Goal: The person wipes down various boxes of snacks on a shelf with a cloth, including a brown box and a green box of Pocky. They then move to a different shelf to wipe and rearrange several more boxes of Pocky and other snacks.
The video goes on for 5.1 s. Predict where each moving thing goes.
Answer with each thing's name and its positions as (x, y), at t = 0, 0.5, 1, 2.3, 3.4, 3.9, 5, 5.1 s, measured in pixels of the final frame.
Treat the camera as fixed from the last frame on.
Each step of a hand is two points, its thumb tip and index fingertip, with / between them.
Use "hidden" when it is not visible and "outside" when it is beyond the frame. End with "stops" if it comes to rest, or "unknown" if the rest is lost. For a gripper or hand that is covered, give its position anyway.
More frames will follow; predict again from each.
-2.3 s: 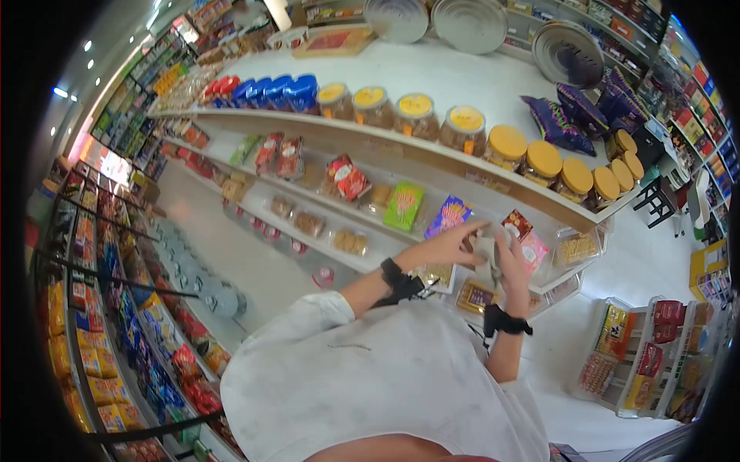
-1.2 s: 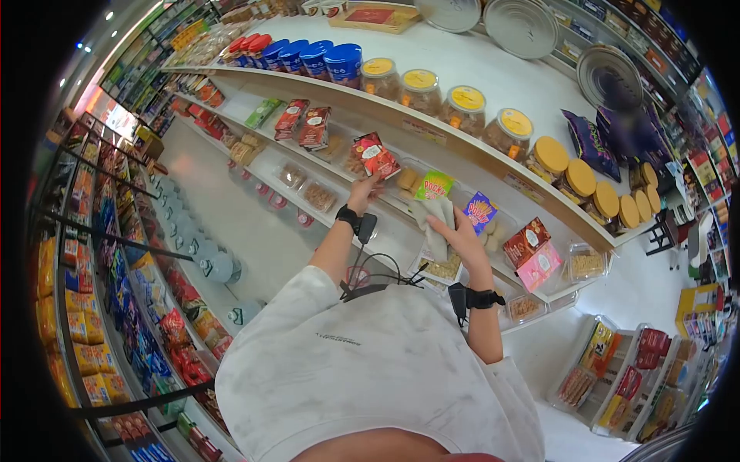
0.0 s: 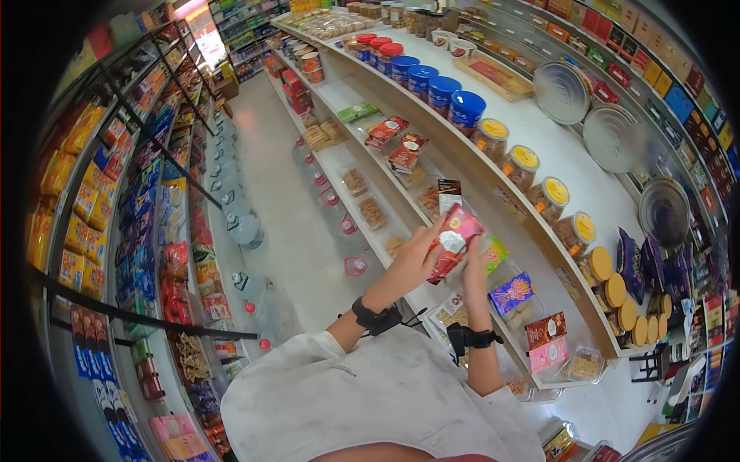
grey cleaning cloth: (467, 256) (493, 247) (514, 239) (427, 261) (450, 279) (557, 321) (547, 341) (550, 341)
red snack box: (452, 243) (455, 254) (478, 274) (412, 252) (429, 244) (526, 321) (555, 332) (554, 332)
left hand: (442, 251)/(442, 213) (458, 287)/(451, 226) (469, 270)/(474, 233) (396, 223)/(419, 213) (427, 230)/(419, 206) (532, 305)/(538, 282) (535, 308)/(537, 301) (527, 288)/(527, 285)
right hand: (478, 237)/(465, 238) (484, 238)/(481, 237) (514, 252)/(510, 233) (412, 265)/(430, 233) (441, 262)/(436, 259) (553, 317)/(556, 307) (541, 342)/(557, 337) (543, 341)/(558, 336)

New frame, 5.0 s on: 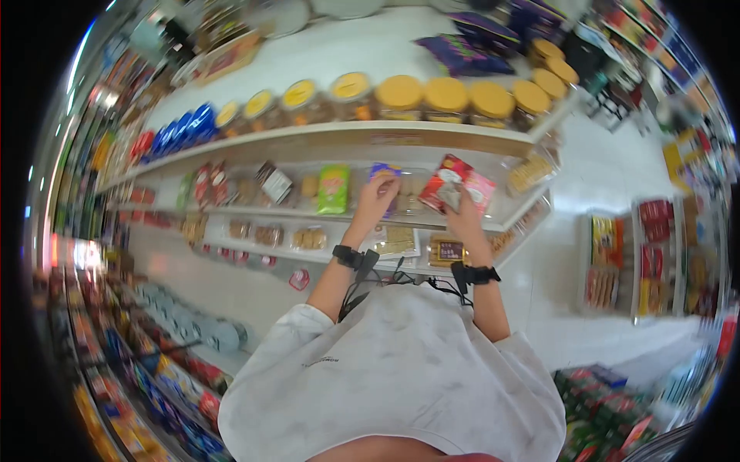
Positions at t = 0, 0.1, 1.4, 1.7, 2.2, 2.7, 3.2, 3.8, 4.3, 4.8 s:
grey cleaning cloth: (450, 196) (451, 193) (286, 225) (274, 188) (269, 185) (301, 188) (230, 240) (222, 262) (236, 303) (236, 281)
brown biscuit stick box: (274, 181) (274, 181) (286, 194) (286, 206) (291, 218) (299, 193) (269, 221) (219, 252) (218, 267) (249, 272)
left hand: (397, 187)/(396, 179) (370, 181)/(371, 177) (265, 222)/(258, 199) (258, 254)/(249, 222) (268, 263)/(256, 223) (271, 241)/(249, 208) (248, 239)/(261, 211) (180, 296)/(185, 260) (199, 306)/(197, 293) (218, 285)/(211, 270)
right hand: (444, 203)/(456, 183) (443, 201)/(456, 182) (272, 212)/(279, 200) (257, 198)/(262, 206) (259, 194)/(255, 175) (282, 179)/(289, 163) (231, 259)/(213, 220) (222, 281)/(215, 249) (223, 306)/(229, 297) (224, 297)/(235, 286)

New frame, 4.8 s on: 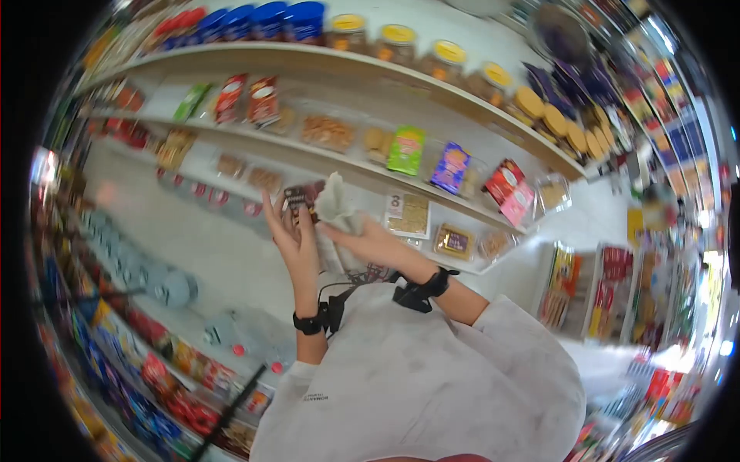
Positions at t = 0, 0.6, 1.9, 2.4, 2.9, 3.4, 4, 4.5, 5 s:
grey cleaning cloth: (336, 210) (466, 192) (437, 301) (355, 418) (330, 390) (335, 158) (354, 156) (185, 215) (187, 383)
brown biscuit stick box: (305, 208) (443, 209) (390, 327) (321, 446) (285, 400) (320, 138) (324, 125) (324, 125) hidden
left hand: (300, 210)/(279, 188) (459, 201)/(446, 181) (416, 339)/(390, 334) (338, 452)/(325, 446) (319, 426)/(300, 414) (230, 360)/(226, 348) (174, 323)/(176, 313) (166, 368)/(167, 366) outside
right hand: (320, 227)/(317, 218) (462, 173)/(458, 163) (420, 317)/(416, 312) (349, 428)/(344, 419) (320, 403)/(313, 397) (321, 155)/(324, 153) (344, 142)/(359, 141) (171, 211)/(173, 210) (180, 391)/(186, 391)

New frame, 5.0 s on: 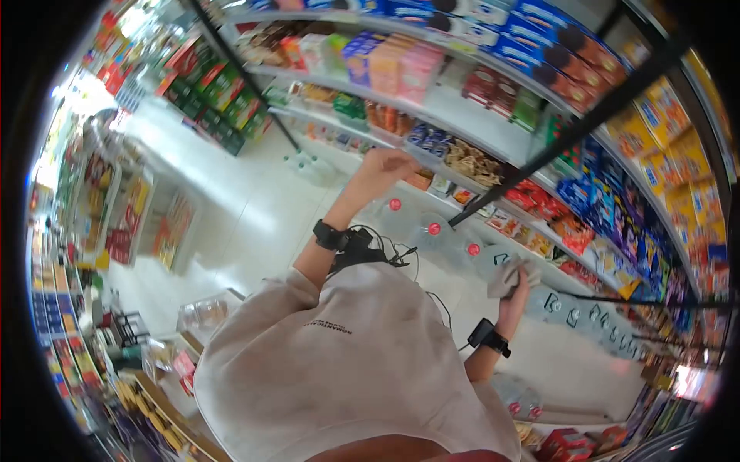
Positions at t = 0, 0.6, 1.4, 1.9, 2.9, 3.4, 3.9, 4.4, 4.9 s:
grey cleaning cloth: (511, 277) (422, 194) (419, 189) (425, 193) (421, 193) (418, 194) (416, 191) (414, 189) (412, 199)
green Pocky box: (339, 52) (339, 52) (339, 52) (341, 50) (341, 40) (333, 30) (322, 29) (328, 37) (306, 55)
left hand: (416, 168)/(418, 168) (312, 54)/(314, 42) (338, 44)/(345, 33) (341, 43)/(345, 32) (339, 34)/(338, 25) (323, 27)/(319, 21) (313, 35)/(312, 24) (309, 51)/(308, 38) (285, 64)/(280, 55)
right hand: (523, 270)/(520, 261) (426, 181)/(433, 183) (428, 175)/(433, 177) (434, 182)/(440, 184) (428, 185)/(433, 187) (424, 181)/(432, 184) (421, 178)/(426, 181) (421, 178)/(424, 180) (427, 197)/(428, 194)

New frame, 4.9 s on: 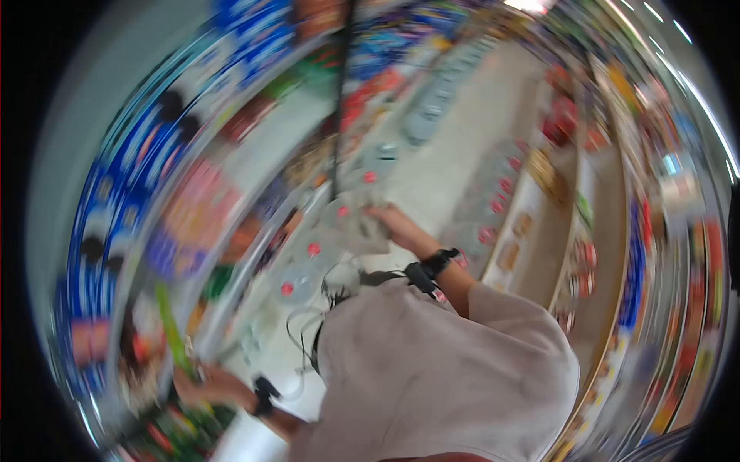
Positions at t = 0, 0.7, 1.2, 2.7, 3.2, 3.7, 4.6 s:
grey cleaning cloth: (361, 225) (502, 229) (545, 226) (602, 163) hidden hidden hidden
green Pocky box: (172, 329) (372, 242) (508, 154) (507, 67) (497, 87) (505, 166) (350, 303)
left hand: (186, 359)/(174, 366) (372, 207)/(358, 199) (506, 146)/(503, 134) (504, 59)/(500, 52) (499, 83)/(488, 72) (510, 161)/(495, 162) (375, 310)/(349, 321)
right hand: (365, 209)/(356, 207) (521, 223)/(516, 218) (551, 229)/(546, 227) (599, 160)/(605, 169) (505, 105)/(498, 105) (487, 136)/(473, 132) (361, 276)/(336, 281)

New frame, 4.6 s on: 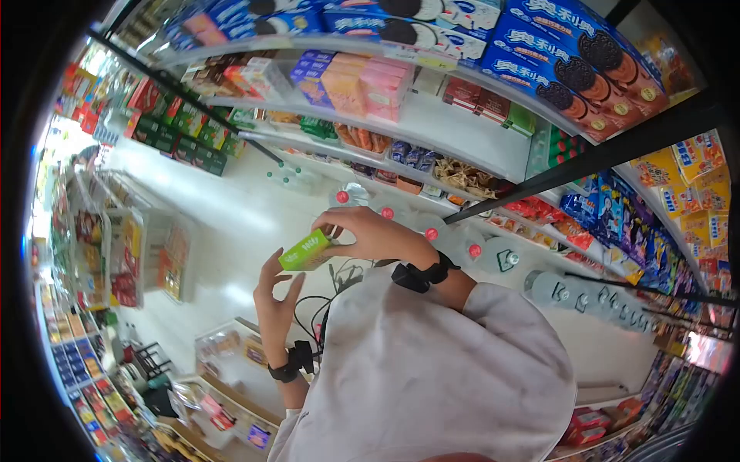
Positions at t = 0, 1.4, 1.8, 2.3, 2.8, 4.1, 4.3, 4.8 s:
green Pocky box: (304, 251) (232, 84) (239, 68) (243, 65) (242, 67) (236, 67) (239, 68) (248, 75)
left hand: (301, 276)/(285, 252) (245, 92)/(240, 56) (265, 83)/(264, 52) (269, 85)/(267, 56) (266, 86)/(269, 57) stops
right hand: (326, 254)/(315, 230) (245, 89)/(236, 74) (257, 74)/(244, 59) (258, 70)/(246, 55) (257, 73)/(241, 53) (249, 70)/(236, 49) (252, 69)/(241, 49) (259, 76)/(252, 60)

